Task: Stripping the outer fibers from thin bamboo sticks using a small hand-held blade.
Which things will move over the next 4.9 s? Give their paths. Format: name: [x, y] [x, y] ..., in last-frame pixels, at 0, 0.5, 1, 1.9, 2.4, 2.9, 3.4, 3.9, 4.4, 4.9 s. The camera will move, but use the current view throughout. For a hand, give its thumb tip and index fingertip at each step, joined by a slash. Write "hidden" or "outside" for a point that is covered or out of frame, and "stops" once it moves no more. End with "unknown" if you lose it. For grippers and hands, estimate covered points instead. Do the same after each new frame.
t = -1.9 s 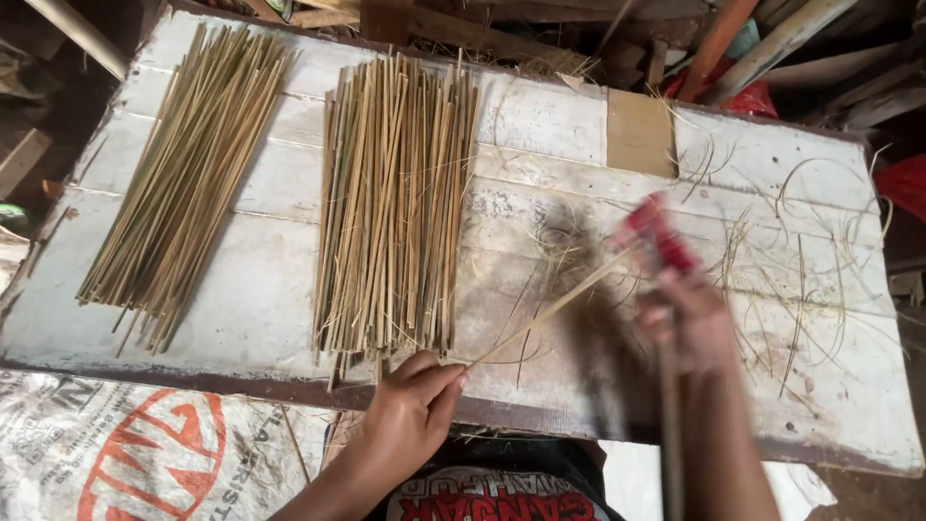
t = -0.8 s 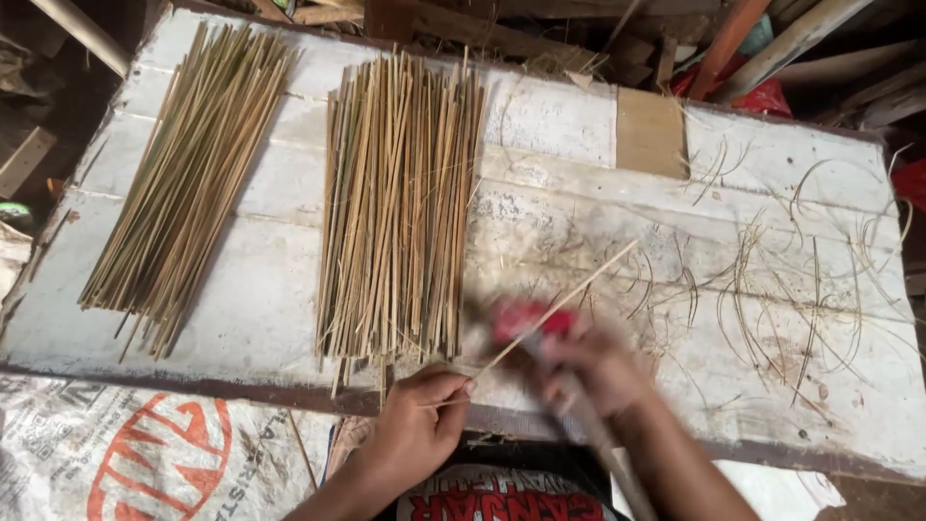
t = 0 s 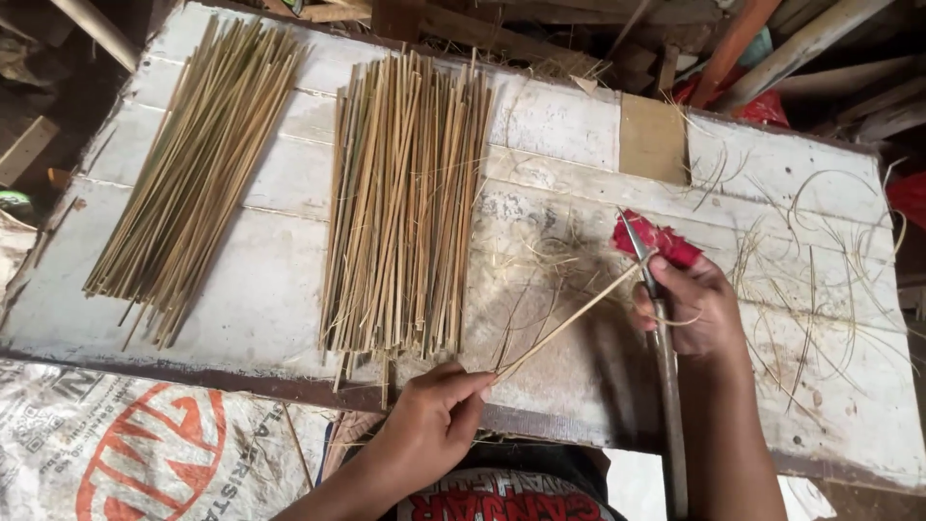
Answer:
long-handled knife: [667, 362] [646, 372] [670, 379] [684, 366] [683, 352] [613, 394] [552, 441] [647, 392] [535, 418] [590, 398]
thin bamboo stick: [567, 321] [546, 315] [547, 321] [546, 327] [551, 322] [529, 318] [466, 377] [428, 392] [423, 386] [383, 411]
left hand: [480, 400]/[497, 372] [465, 388]/[476, 379] [456, 377]/[469, 370] [460, 398]/[468, 399] [462, 401]/[479, 369] [460, 394]/[480, 371] [455, 389]/[472, 376] [446, 381]/[454, 386] [467, 361]/[472, 359] [463, 361]/[464, 374]
right hand: [649, 266]/[646, 260] [627, 282]/[610, 279] [640, 273]/[612, 242] [643, 268]/[640, 240] [649, 254]/[636, 254] [576, 301]/[566, 269] [524, 356]/[511, 343] [624, 306]/[617, 258] [509, 363]/[497, 349] [565, 320]/[550, 289]

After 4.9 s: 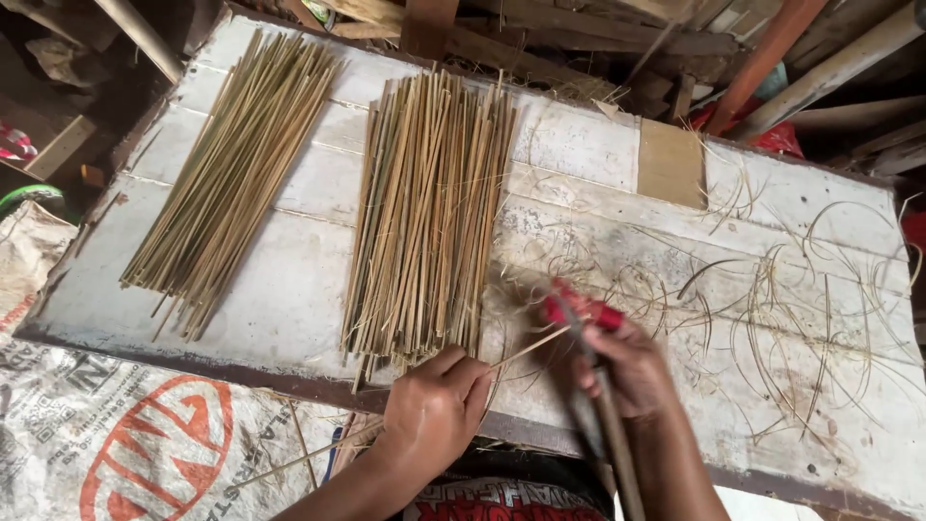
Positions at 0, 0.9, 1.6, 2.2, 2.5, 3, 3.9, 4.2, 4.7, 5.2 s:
long-handled knife: [608, 408] [649, 405] [610, 414] [643, 413] [595, 423] [653, 398] [674, 403] [657, 400] [742, 376] [640, 389]
thin bamboo stick: [405, 410] [418, 378] [534, 362] [571, 325] [579, 303] [585, 311] [576, 322] [564, 314] [548, 318] [533, 321]
left hand: [484, 364]/[485, 377] [459, 361]/[463, 378] [511, 377]/[502, 394] [458, 406]/[463, 418] [468, 381]/[479, 392] [462, 381]/[471, 384] [448, 385]/[460, 380] [466, 367]/[475, 360] [440, 382]/[450, 377] [425, 367]/[435, 363]
right hand: [585, 330]/[570, 299] [635, 325]/[619, 284] [615, 319]/[569, 290] [612, 313]/[605, 299] [586, 325]/[570, 298] [626, 303]/[617, 282] [643, 311]/[625, 288] [637, 306]/[623, 259] [732, 274]/[714, 261] [609, 307]/[595, 291]

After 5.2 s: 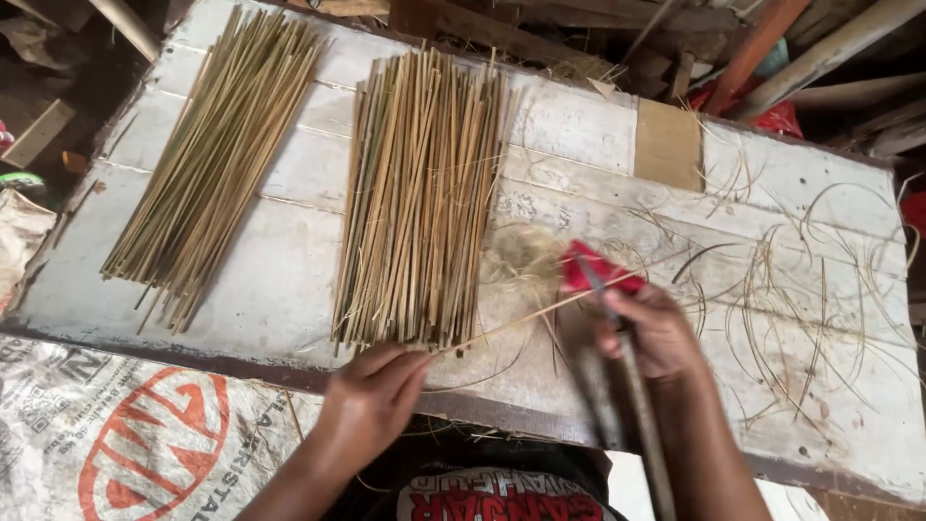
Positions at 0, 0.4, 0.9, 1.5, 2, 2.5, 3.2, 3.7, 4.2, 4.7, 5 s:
long-handled knife: [637, 384] [685, 287] [502, 268] [667, 369] [682, 327] [591, 315] [605, 313] [609, 324] [708, 347] [742, 380] [687, 392]
thin bamboo stick: [528, 317] [358, 248] [206, 142] hidden hidden hidden hidden hidden hidden hidden hidden
clump of bamboo shavings: [524, 258] [524, 258] [524, 258] [524, 258] [524, 258] [524, 258] [524, 258] [524, 258] [560, 149] outside hidden
left hand: [419, 364]/[429, 360] [252, 342]/[264, 348] [198, 234]/[190, 233] [484, 154]/[478, 180] [733, 325]/[686, 306] [648, 261]/[635, 251] [676, 312]/[664, 299] [626, 253]/[633, 263] [546, 210]/[565, 194] [558, 72]/[597, 17] [450, 222]/[455, 203]
right hand: [606, 301]/[592, 285] [681, 196]/[669, 194] [436, 171]/[424, 158] [670, 284]/[622, 271] [697, 225]/[686, 173] [668, 302]/[659, 315] [706, 351]/[653, 318] [602, 301]/[610, 273] [713, 308]/[688, 271] [752, 364]/[700, 334] [698, 367]/[655, 333]

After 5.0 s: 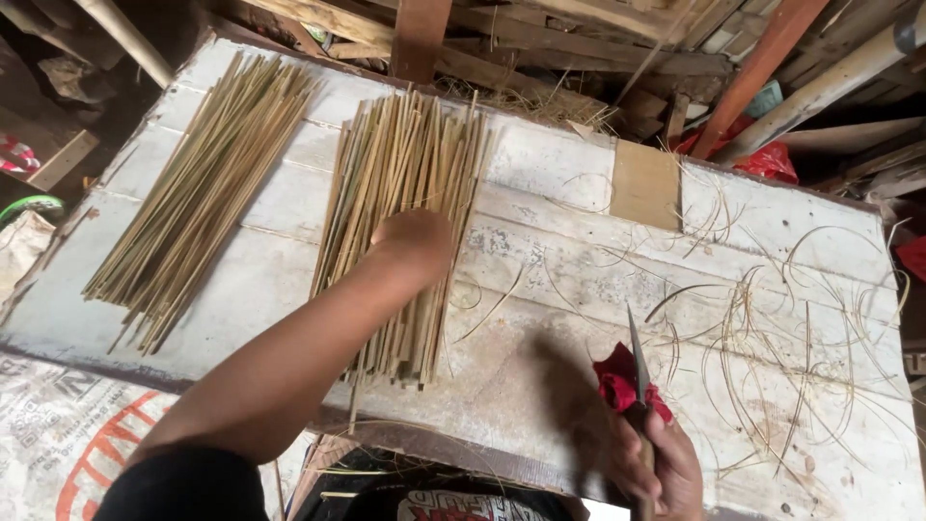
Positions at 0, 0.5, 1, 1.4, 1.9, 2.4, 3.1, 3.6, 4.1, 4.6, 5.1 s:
long-handled knife: [645, 441] [623, 440] [640, 444] [543, 467] [751, 417] [668, 446] [657, 436] [579, 446] [534, 451] [506, 457] [638, 413]
thin bamboo stick: hidden [424, 113] [560, 367] [586, 341] [526, 339] [561, 365] [546, 364] [566, 324] [541, 309] [526, 311] [520, 314]
left hand: [414, 259]/[423, 240] [407, 255]/[423, 231] [449, 413]/[460, 397] [459, 406]/[469, 390] [403, 423]/[412, 420] [435, 427]/[446, 424] [422, 426]/[435, 420] [447, 409]/[463, 389] [437, 413]/[458, 389] [429, 412]/[451, 398] [406, 433]/[430, 389]
right hand: [657, 416]/[617, 378] [617, 403]/[598, 367] [621, 367]/[621, 318] [509, 402]/[498, 397] [760, 293]/[751, 265] [644, 334]/[623, 291] [626, 328]/[607, 300] [541, 363]/[517, 318] [488, 375]/[465, 344] [467, 397]/[444, 359] [614, 305]/[614, 299]

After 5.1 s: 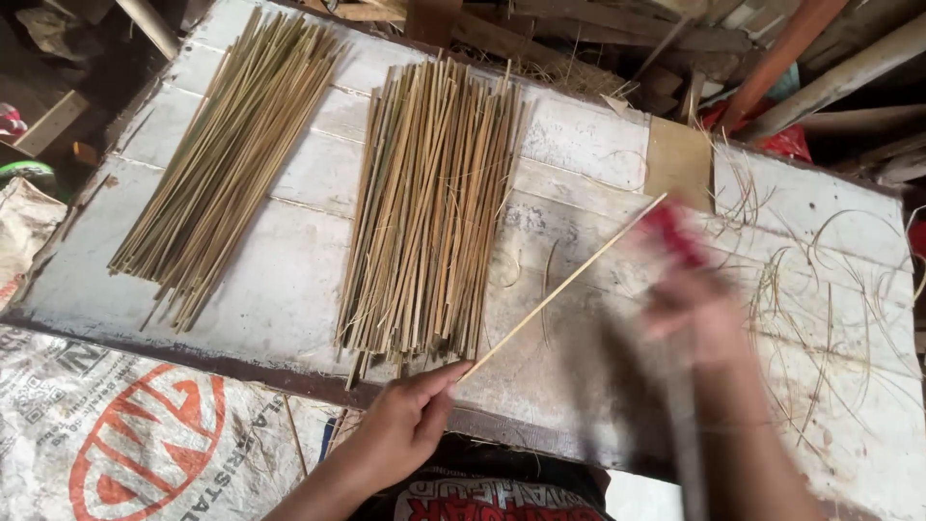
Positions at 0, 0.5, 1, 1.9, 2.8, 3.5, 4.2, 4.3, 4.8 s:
long-handled knife: [680, 384] [730, 357] [701, 373] [639, 394] [614, 406] [650, 398] [628, 404] [654, 400] [577, 422]
thin bamboo stick: [561, 288] [551, 308] [552, 337] [574, 303] [448, 399] [457, 368] [467, 335] [495, 322] [501, 346]
left hand: [449, 405]/[470, 363] [454, 412]/[478, 388] [446, 417]/[470, 395] [440, 381]/[466, 360] [483, 386]/[492, 389] [423, 231]/[456, 224] [420, 357]/[448, 334] [354, 359]/[381, 328] [490, 356]/[496, 350]
right hand: [656, 279]/[656, 273] [710, 254]/[699, 203] [656, 266]/[630, 236] [599, 318]/[569, 277] [591, 328]/[570, 305] [657, 338]/[632, 291] [618, 321]/[594, 297] [646, 322]/[627, 304] [557, 353]/[563, 293]

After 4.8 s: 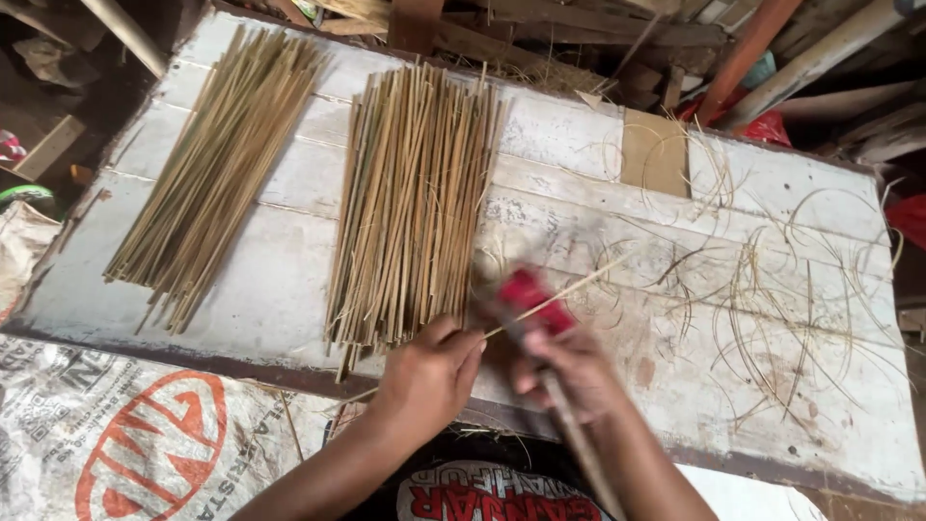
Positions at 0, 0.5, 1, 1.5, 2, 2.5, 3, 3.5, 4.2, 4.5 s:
long-handled knife: [561, 405] [590, 411] [549, 416] [539, 418] [578, 399] [610, 383] [612, 384] [592, 377] [599, 399] [632, 366]
thin bamboo stick: [485, 334] [504, 339] [528, 330] [531, 327] [529, 320] [532, 318] [524, 344] [436, 376] [434, 382] [434, 374]
left hand: [474, 344]/[481, 339] [467, 358]/[471, 353] [471, 377]/[480, 372] [464, 381]/[477, 383] [466, 387]/[485, 361] [463, 396]/[480, 370] [446, 400]/[466, 400] [460, 382]/[461, 402] [454, 367]/[460, 378] [461, 362]/[466, 363]
right hand: [539, 339]/[545, 283] [581, 328]/[571, 315] [540, 344]/[527, 323] [519, 350]/[509, 296] [541, 329]/[524, 299] [557, 303]/[535, 274] [572, 319]/[550, 301] [575, 310]/[548, 280] [570, 320]/[557, 305] [617, 287]/[599, 256]

